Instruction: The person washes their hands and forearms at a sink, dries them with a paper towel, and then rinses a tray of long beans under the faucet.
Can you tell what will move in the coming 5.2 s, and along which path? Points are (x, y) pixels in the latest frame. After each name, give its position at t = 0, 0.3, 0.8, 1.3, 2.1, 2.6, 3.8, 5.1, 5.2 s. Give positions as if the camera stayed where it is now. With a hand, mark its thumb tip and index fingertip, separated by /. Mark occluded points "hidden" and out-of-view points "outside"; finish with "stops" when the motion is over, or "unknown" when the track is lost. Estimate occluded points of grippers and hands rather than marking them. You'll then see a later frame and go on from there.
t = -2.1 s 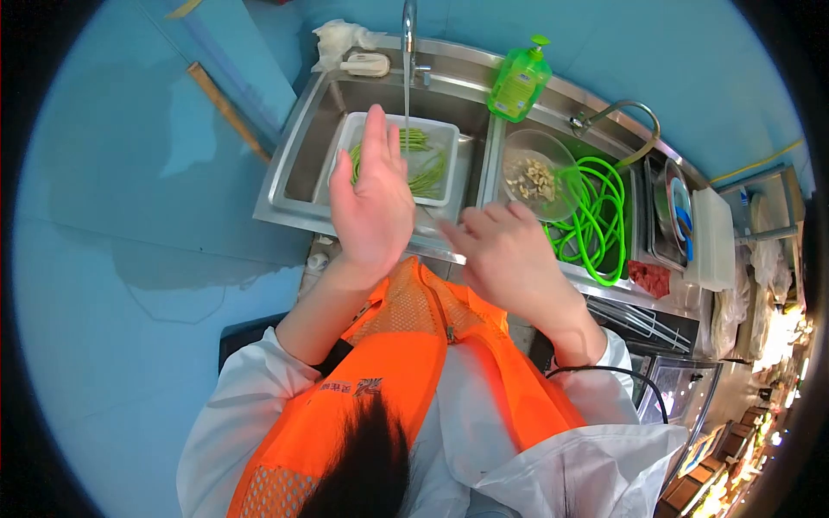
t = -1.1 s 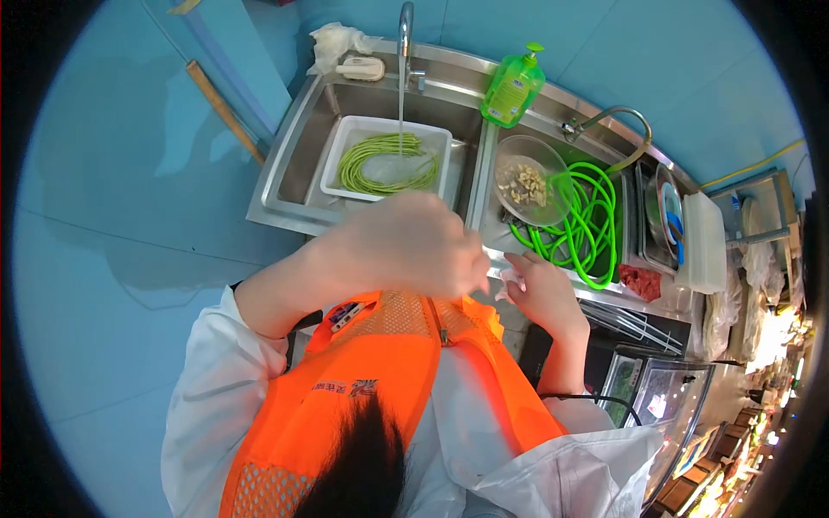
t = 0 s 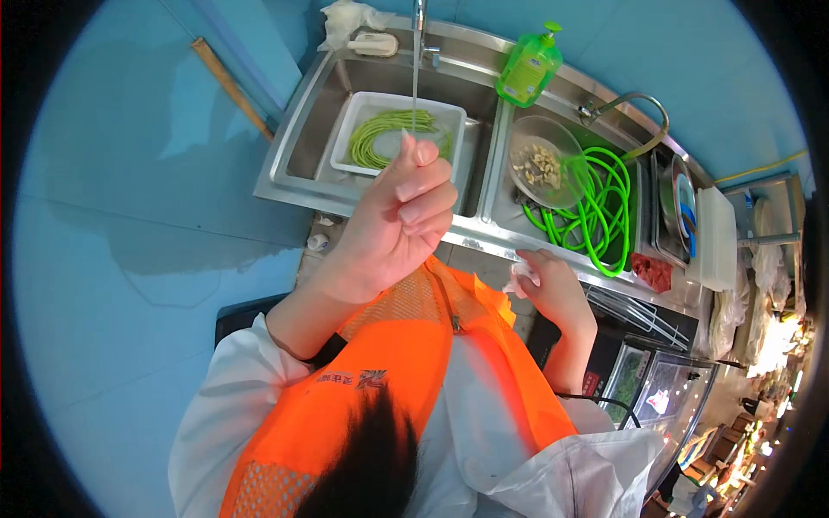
left hand: (401, 137)/(415, 159) (405, 138)/(420, 149) (423, 168)/(429, 155) (356, 192)/(356, 211) (394, 277)/(393, 243) unknown

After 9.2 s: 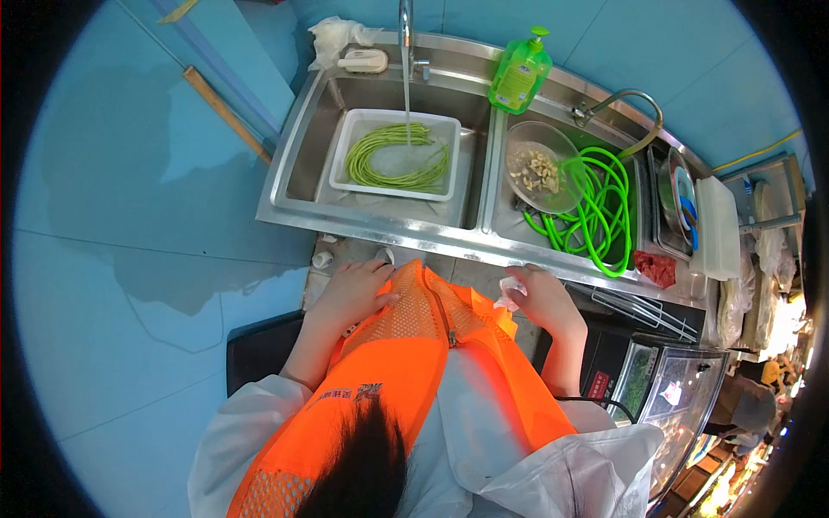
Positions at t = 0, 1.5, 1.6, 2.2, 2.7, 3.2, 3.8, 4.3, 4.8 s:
crumpled white paper towel: (509, 293) (511, 293) (511, 293) (511, 293) (510, 294) (507, 293) (508, 294) (453, 269) (395, 258)
right hand: (514, 292)/(511, 273) (515, 293)/(513, 272) (514, 291)/(513, 275) (514, 291)/(513, 275) (514, 293)/(511, 274) (509, 291)/(510, 280) (510, 294)/(509, 274) (464, 279)/(463, 259) (412, 272)/(410, 262)

